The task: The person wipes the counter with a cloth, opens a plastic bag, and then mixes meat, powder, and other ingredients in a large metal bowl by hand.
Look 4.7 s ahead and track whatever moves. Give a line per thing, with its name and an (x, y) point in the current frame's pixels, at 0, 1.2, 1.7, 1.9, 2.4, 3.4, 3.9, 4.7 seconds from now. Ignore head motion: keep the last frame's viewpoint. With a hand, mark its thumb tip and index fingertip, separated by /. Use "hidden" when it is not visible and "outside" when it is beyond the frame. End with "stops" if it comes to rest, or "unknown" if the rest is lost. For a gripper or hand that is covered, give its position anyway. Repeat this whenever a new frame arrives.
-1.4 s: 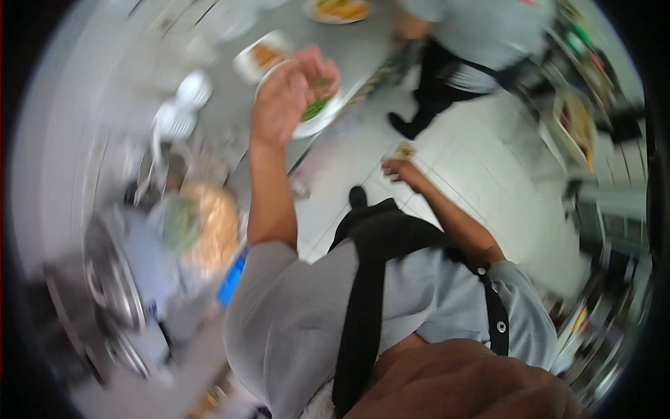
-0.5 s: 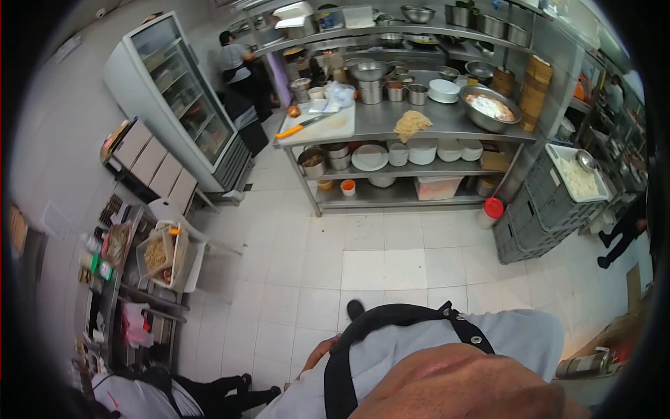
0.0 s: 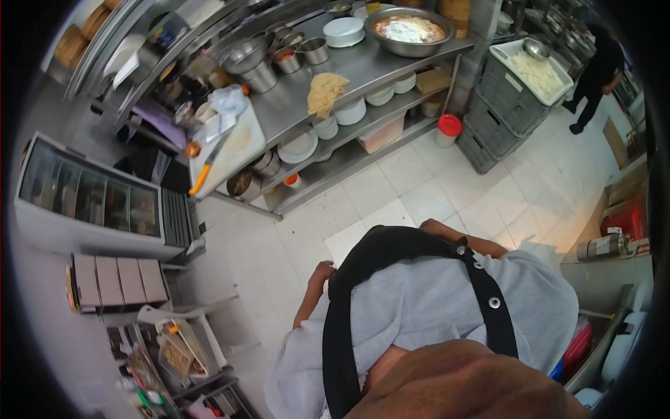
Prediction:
yellow cloth: (327, 93) (325, 58) (295, 74) (286, 77) (289, 85) (295, 90) (325, 82) (325, 82)
white bowl: (343, 28) (342, 26) (323, 22) stops
pack of plastic bags with blue stripe: (218, 127) (218, 127) (218, 127) (218, 127) (218, 127) (218, 126) (196, 139) (293, 105)
left hand: (337, 274)/(336, 267) (338, 80)/(332, 74) (304, 94)/(299, 88) (294, 92)/(289, 88) (299, 88)/(293, 84) (206, 125)/(201, 128) (186, 136)/(187, 137) (267, 108)/(269, 105)
right hand: (416, 237)/(419, 235) (358, 31)/(355, 41) (342, 18)/(336, 25) (343, 17)/(336, 23) (338, 40)/(336, 46) (279, 105)/(272, 99) (250, 108)/(254, 103) (292, 91)/(297, 94)

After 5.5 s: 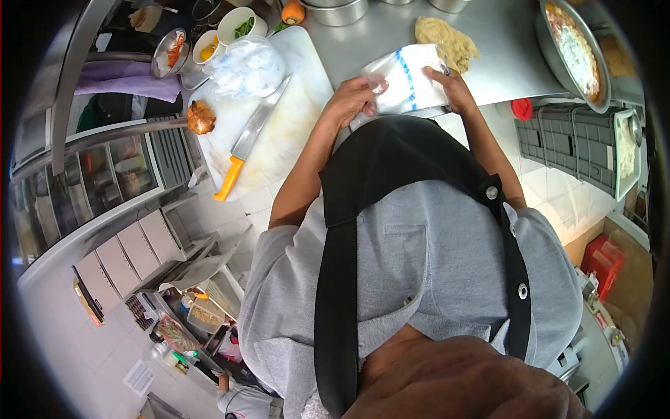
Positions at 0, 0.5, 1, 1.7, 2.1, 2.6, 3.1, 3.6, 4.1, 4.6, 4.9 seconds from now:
clear bowl of crumpled plastic bags: (248, 68) (248, 68) (248, 68) (248, 68) (248, 68) (276, 53) (390, 23) (383, 30) stops
clear plastic bag with blue print: hidden hidden (380, 79) (302, 111) (307, 99) (365, 101) (399, 95) (353, 79) (342, 94) (341, 88) (351, 85)
left hand: (383, 89)/(383, 87) (360, 76)/(362, 72) (361, 70)/(362, 67) (258, 146)/(258, 148) (236, 137)/(222, 137) (241, 66)/(246, 68) (371, 33)/(355, 18) (334, 82)/(333, 68) (321, 92)/(305, 73) (301, 85)/(281, 64) (343, 102)/(339, 83)
right hand: (426, 69)/(423, 65) (428, 68)/(420, 66) (386, 93)/(381, 66) (358, 108)/(349, 68) (361, 78)/(357, 76) (420, 111)/(421, 112) (447, 111)/(446, 110) (368, 77)/(363, 75) (365, 77)/(374, 84) (373, 85)/(395, 99) (379, 94)/(387, 90)

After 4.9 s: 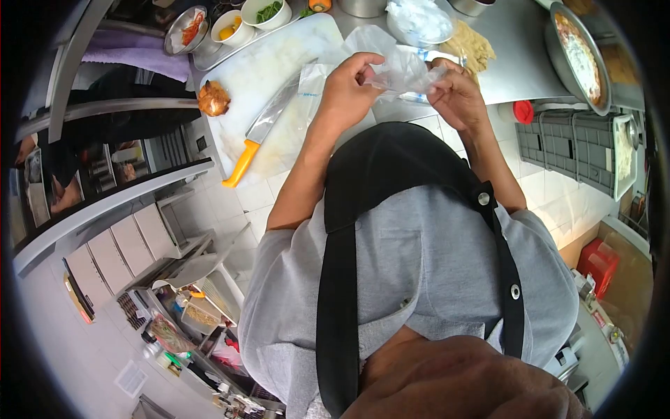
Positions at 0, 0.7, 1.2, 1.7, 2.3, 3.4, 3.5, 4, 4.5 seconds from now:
clear bowl of crumpled plastic bags: (420, 21) (420, 21) (420, 21) (425, 8) (425, 33) (424, 20) stops
clear plastic bag with blue print: (396, 65) (376, 86) (398, 77) (392, 16) (403, 36) hidden hidden hidden hidden
clear plastic bag with blue print: hidden hidden hidden hidden hidden (378, 76) (387, 74) (416, 61) (408, 78)
left hand: (384, 83)/(379, 64) (362, 77)/(361, 68) (381, 91)/(364, 61) (376, 26)/(366, 6) (410, 19)/(408, 20) (374, 23)/outside (379, 26)/outside (429, 90)/(423, 76) (391, 62)/(391, 56)
right hand: (428, 75)/(435, 72) (401, 101)/(398, 99) (429, 63)/(417, 60) (403, 28)/outside (413, 46)/(427, 11) (410, 82)/(418, 111) (408, 83)/(409, 98) (432, 75)/(431, 74) (420, 83)/(420, 81)

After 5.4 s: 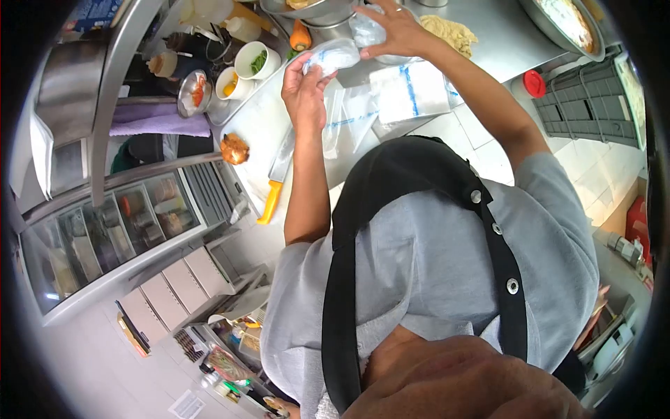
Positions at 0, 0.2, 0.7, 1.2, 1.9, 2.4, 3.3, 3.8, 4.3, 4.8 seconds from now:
clear bowl of crumpled plastic bags: (381, 34) (384, 42) (379, 45) (374, 48) (374, 42) stops
clear plastic bag with blue print: (333, 58) (340, 29) (367, 39) hidden hidden hidden hidden hidden hidden hidden
clear plastic bag with blue print: (349, 119) (349, 119) (349, 119) (349, 119) (329, 110) (322, 113) (341, 99) (351, 119) (357, 105) (380, 82)
left hand: (318, 68)/(310, 55) (326, 45)/(320, 34) (368, 42)/(366, 39) (327, 62)/(324, 52) (317, 124)/(312, 117) (305, 135)/(295, 124) (368, 112)/(361, 105) (321, 113)/(327, 103) (337, 110)/(343, 97) (365, 103)/(359, 92)
right hand: (369, 52)/(363, 9) (376, 66)/(370, 31) (379, 61)/(370, 25) (345, 53)/(364, 40) (366, 89)/(371, 65) (349, 100)/(346, 103) (357, 95)/(358, 92) (373, 109)/(376, 109) (379, 108)/(377, 107) (397, 56)/(385, 57)

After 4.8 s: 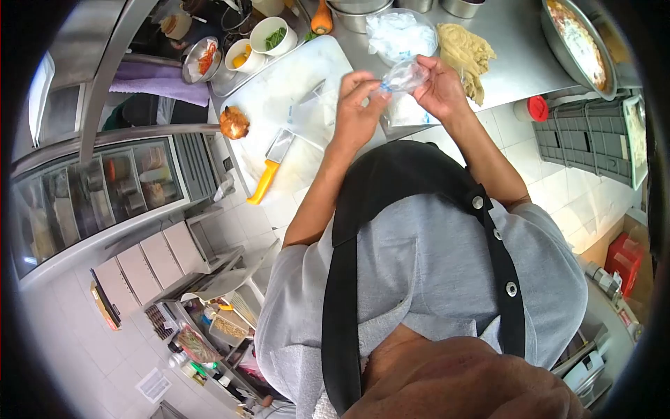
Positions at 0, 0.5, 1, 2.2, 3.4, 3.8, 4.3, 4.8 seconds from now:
clear bowl of crumpled plastic bags: (402, 36) (399, 51) (396, 54) (383, 43) stops
clear plastic bag with blue print: (403, 78) (384, 20) (380, 40) hidden hidden hidden hidden hidden
clear plastic bag with blue print: (309, 111) (309, 111) (309, 111) (329, 123) (315, 98) (329, 101) (353, 100) (360, 99)
left hand: (384, 96)/(380, 84) (358, 33)/(361, 19) (381, 42)/(376, 39) (342, 115)/(339, 108) (266, 115)/(268, 100) (290, 118)/(268, 111) (341, 103)/(346, 98) (354, 119)/(352, 108)
right hand: (423, 56)/(411, 55) (385, 73)/(383, 42) (390, 42)/(384, 34) (350, 102)/(347, 109) (375, 61)/(354, 74) (365, 75)/(360, 75) (365, 87)/(363, 87) (383, 78)/(377, 80)

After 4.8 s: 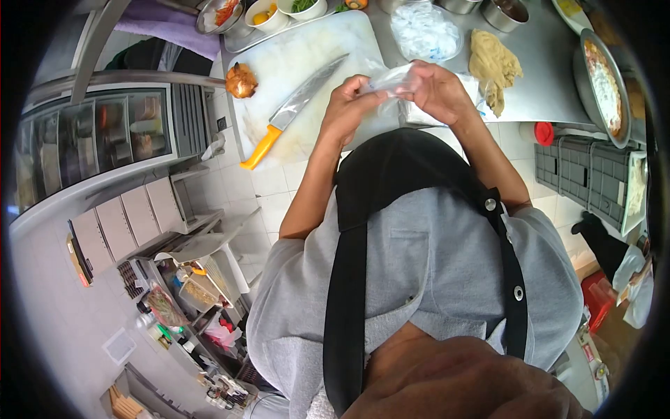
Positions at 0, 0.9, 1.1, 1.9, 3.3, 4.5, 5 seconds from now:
clear bowl of crumpled plastic bags: (427, 34) (421, 38) (428, 37) (413, 41) (408, 25) stops
clear plastic bag with blue print: (389, 82) (405, 5) (421, 21) hidden hidden hidden hidden
clear plastic bag with blue print: hidden hidden hidden hidden (354, 66) (360, 94) (355, 75)
left hand: (377, 101)/(376, 89) (385, 16)/(383, 4) (406, 26)/(410, 17) (395, 26)/(386, 12) (300, 59)/(297, 50) (327, 76)/(326, 71) (290, 61)/(278, 56)
right hand: (419, 67)/(412, 68) (403, 61)/(418, 24) (406, 63)/(416, 31) (403, 20)/(409, 12) (429, 103)/(431, 76) (379, 68)/(376, 68) (423, 56)/(413, 48)

